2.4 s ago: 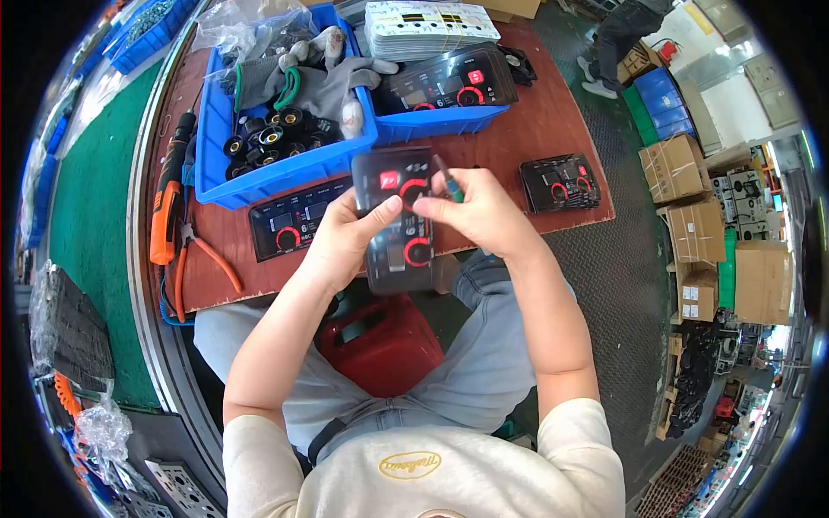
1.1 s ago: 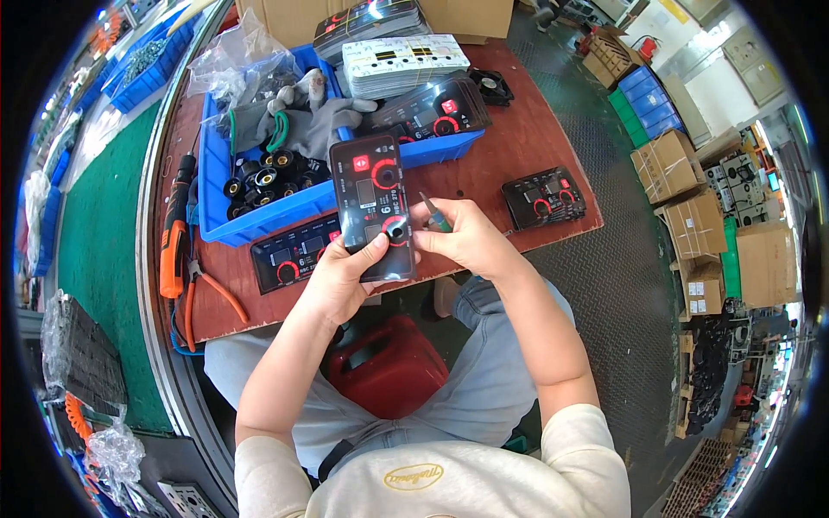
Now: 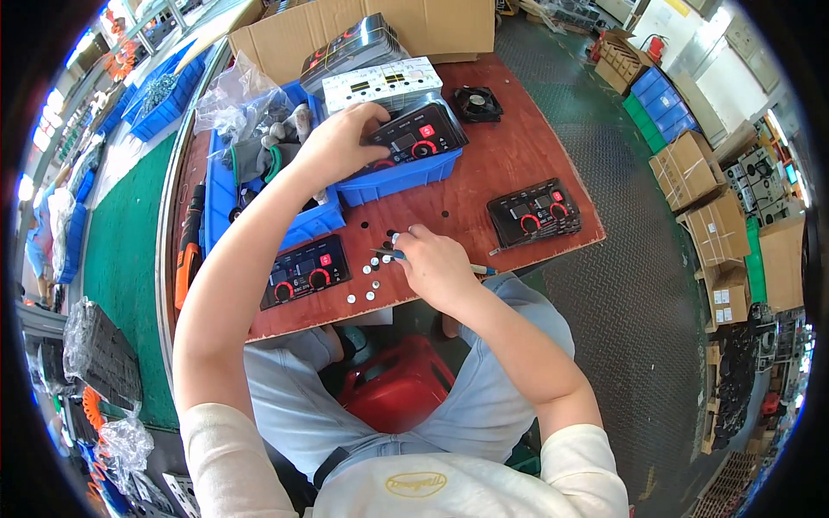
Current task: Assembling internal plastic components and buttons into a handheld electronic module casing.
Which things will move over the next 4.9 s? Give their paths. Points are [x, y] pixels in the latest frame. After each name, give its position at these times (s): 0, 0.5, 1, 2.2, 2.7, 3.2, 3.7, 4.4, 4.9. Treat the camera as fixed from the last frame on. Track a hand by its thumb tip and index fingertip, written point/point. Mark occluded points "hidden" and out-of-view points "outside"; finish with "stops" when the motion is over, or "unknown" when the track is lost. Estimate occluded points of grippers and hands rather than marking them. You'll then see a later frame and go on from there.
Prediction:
black control panel overlay with red dials: [304, 271] [304, 271] [319, 272] [330, 281] [340, 295] [317, 277] [314, 275] [337, 272] [353, 262]
small green-handled pick tool: [399, 255] [405, 252] [399, 237] [360, 256] [362, 249] [400, 235] [391, 240] [378, 247] [398, 259]
left hand: [379, 151]/[380, 120] [340, 172]/[340, 153] [304, 309]/[288, 257] [330, 293]/[337, 278] [344, 291]/[350, 284] [311, 268]/[316, 255] [305, 265]/[308, 252] [323, 257]/[333, 248] [338, 261]/[346, 256]
right hand: [408, 259]/[403, 248] [407, 257]/[404, 246] [397, 246]/[400, 235] [349, 259]/[342, 242] [348, 256]/[350, 238] [350, 230]/[338, 209] [356, 241]/[350, 222] [365, 248]/[376, 244] [355, 258]/[367, 255]

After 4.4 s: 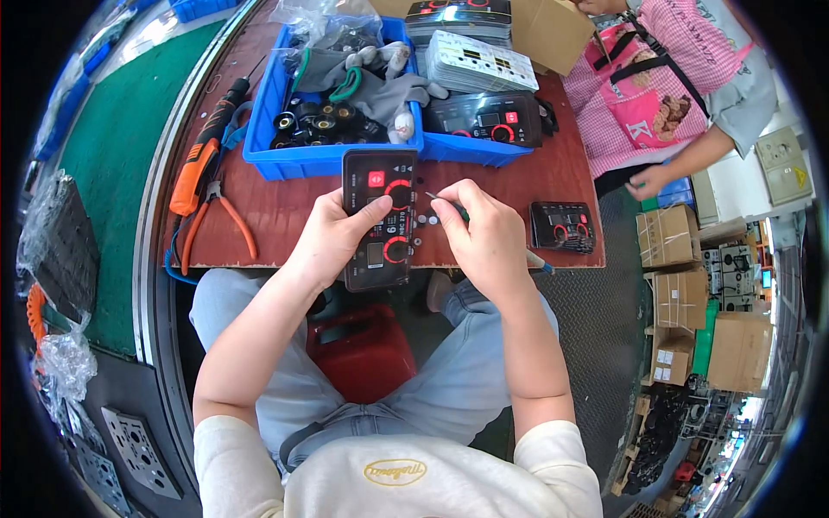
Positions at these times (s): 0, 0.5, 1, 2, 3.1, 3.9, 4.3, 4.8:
black control panel overlay with red dials: [380, 220] [402, 215] [366, 213] [387, 221] [395, 186] [393, 180] [396, 183] [407, 82]
small green-handled pick tool: [456, 210] [471, 227] [427, 192] [455, 216] hidden [484, 205] [485, 213] [465, 214]
left hand: [391, 200]/[398, 194] [403, 209]/[408, 207] [370, 183]/[380, 179] [389, 201]/[395, 192] [395, 206]/[405, 198] [392, 196]/[406, 190] [389, 197]/[405, 188] [400, 114]/[410, 102]
right hand: [442, 206]/[454, 206] [426, 212]/[440, 213] [409, 190]/[424, 177] [442, 208]/[447, 209] [448, 205]/[464, 204] [447, 206]/[445, 197] [449, 215]/[448, 212] [461, 216]/[466, 211]

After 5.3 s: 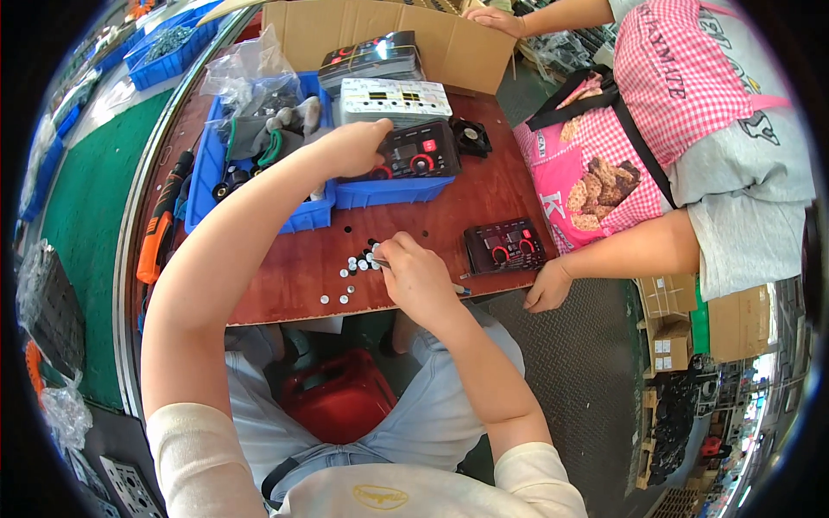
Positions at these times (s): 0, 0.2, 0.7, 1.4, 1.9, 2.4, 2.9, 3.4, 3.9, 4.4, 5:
black control panel overlay with red dials: [504, 246] [504, 246] [489, 247] [499, 244] [370, 272] [292, 265] [318, 264] [302, 249] [299, 259] [308, 272] [310, 208]
small green-handled pick tool: [386, 264] [397, 266] [539, 240] [551, 244] [457, 268] [347, 265] [369, 249] [392, 233] [380, 249] [364, 270] [364, 251]
left hand: [381, 158]/[390, 130] [376, 157]/[394, 128] [463, 259]/[462, 229] [463, 271]/[484, 226] [383, 283]/[387, 270] [302, 255]/[310, 249] [312, 256]/[323, 238] [307, 236]/[314, 229] [302, 244]/[309, 234] [309, 249]/[313, 239] [317, 238]/[336, 236]
right hand: [386, 265]/[385, 257] [393, 263]/[394, 258] [520, 239]/[535, 241] [522, 249]/[538, 245] [416, 262]/[421, 256] [345, 264]/[348, 252] [343, 262]/[347, 259] [356, 244]/[368, 233] [372, 251]/[375, 249] [332, 279]/[347, 275] [357, 250]/[372, 243]

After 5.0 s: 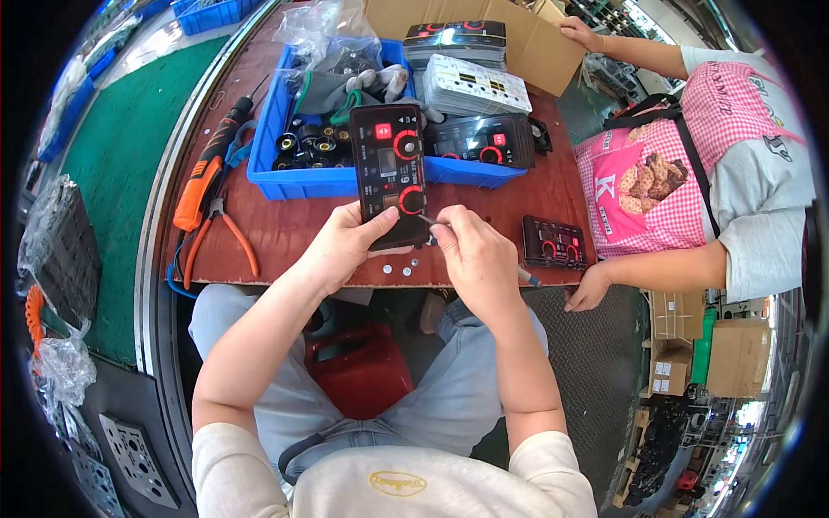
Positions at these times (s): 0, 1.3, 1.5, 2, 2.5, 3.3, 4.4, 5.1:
black control panel overlay with red dials: [391, 176] [414, 208] [445, 121] [490, 146] [481, 139] stops
black control panel overlay with red dials: [554, 242] [554, 242] [554, 242] [554, 242] [549, 249] [540, 232] [466, 250] [395, 248]
small green-handled pick tool: [443, 228] [468, 237] [472, 236] [446, 251] [585, 257] [586, 249] [546, 256] [441, 246]
left hand: [394, 208]/[410, 208] [407, 235]/[415, 217] [425, 162]/[432, 140] [449, 149]/[457, 119] [507, 190]/[523, 168] [518, 249]/[545, 206] [490, 263]/[485, 243] [405, 233]/[408, 235]
right hand: [437, 226]/[451, 221] [445, 242]/[448, 240] [465, 240]/[467, 233] [455, 253]/[453, 242] [574, 249]/[587, 252] [566, 235]/[571, 239] [515, 247]/[514, 244] [426, 246]/[434, 246]

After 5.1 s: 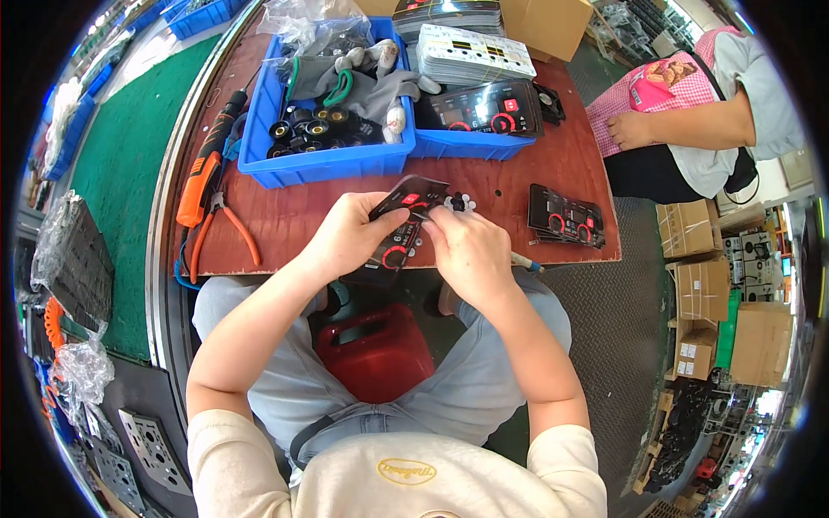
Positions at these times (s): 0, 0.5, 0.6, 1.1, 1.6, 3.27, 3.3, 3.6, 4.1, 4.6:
black control panel overlay with red dials: [399, 231] [417, 226] [419, 226] [423, 229] [422, 221] [430, 183] [432, 183] [423, 172] [440, 183] [488, 101]
small green-handled pick tool: [447, 227] [468, 238] [467, 239] [491, 206] [473, 210] [481, 222] [482, 221] [481, 213] [498, 213] [466, 211]
left hand: [406, 215]/[411, 216] [410, 211]/[419, 194] [410, 210]/[418, 193] [419, 195]/[425, 194] [425, 192]/[430, 187] [429, 204]/[435, 210] [429, 206]/[436, 213] [433, 197]/[442, 200] [441, 191]/[452, 189] [472, 113]/[470, 79]
right hand: [430, 227]/[439, 227] [430, 221]/[438, 221] [430, 220]/[437, 220] [458, 212]/[457, 190] [452, 217]/[456, 213] [451, 212]/[462, 215] [449, 212]/[461, 216] [464, 213]/[470, 209] [467, 218]/[461, 208] [461, 216]/[464, 203]

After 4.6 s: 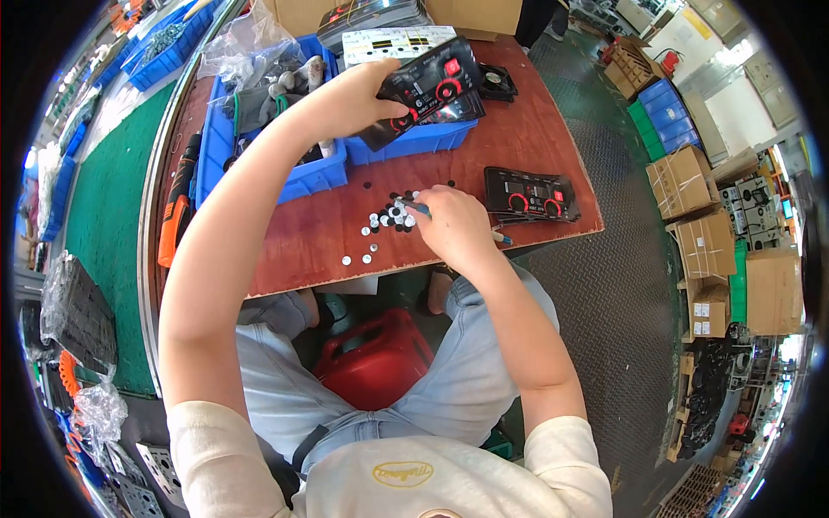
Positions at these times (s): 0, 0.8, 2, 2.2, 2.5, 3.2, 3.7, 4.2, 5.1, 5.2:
black control panel overlay with red dials: [530, 196] [530, 196] [532, 195] [525, 187] [479, 214] [335, 243] [352, 233] [349, 257] [333, 220] [333, 221]
small green-handled pick tool: [421, 208] [425, 215] [575, 206] [588, 213] [556, 214] [393, 232] [406, 239] [416, 212] [410, 222] [410, 224]
left hand: [402, 109]/[397, 75] [375, 119]/[413, 54] [489, 215]/[500, 155] [484, 216]/[500, 148] [442, 258]/[431, 175] [348, 236]/[356, 229] [353, 236]/[356, 222] [351, 228]/[367, 224] [332, 209]/[345, 204] [336, 220]/[349, 214]
right hand: [417, 214]/[418, 201] [432, 215]/[433, 205] [550, 202]/[573, 197] [563, 199]/[580, 192] [515, 208]/[512, 200] [370, 236]/[383, 234] [367, 229]/[379, 228] [379, 227]/[371, 221] [370, 247]/[379, 244] [373, 244]/[381, 239]

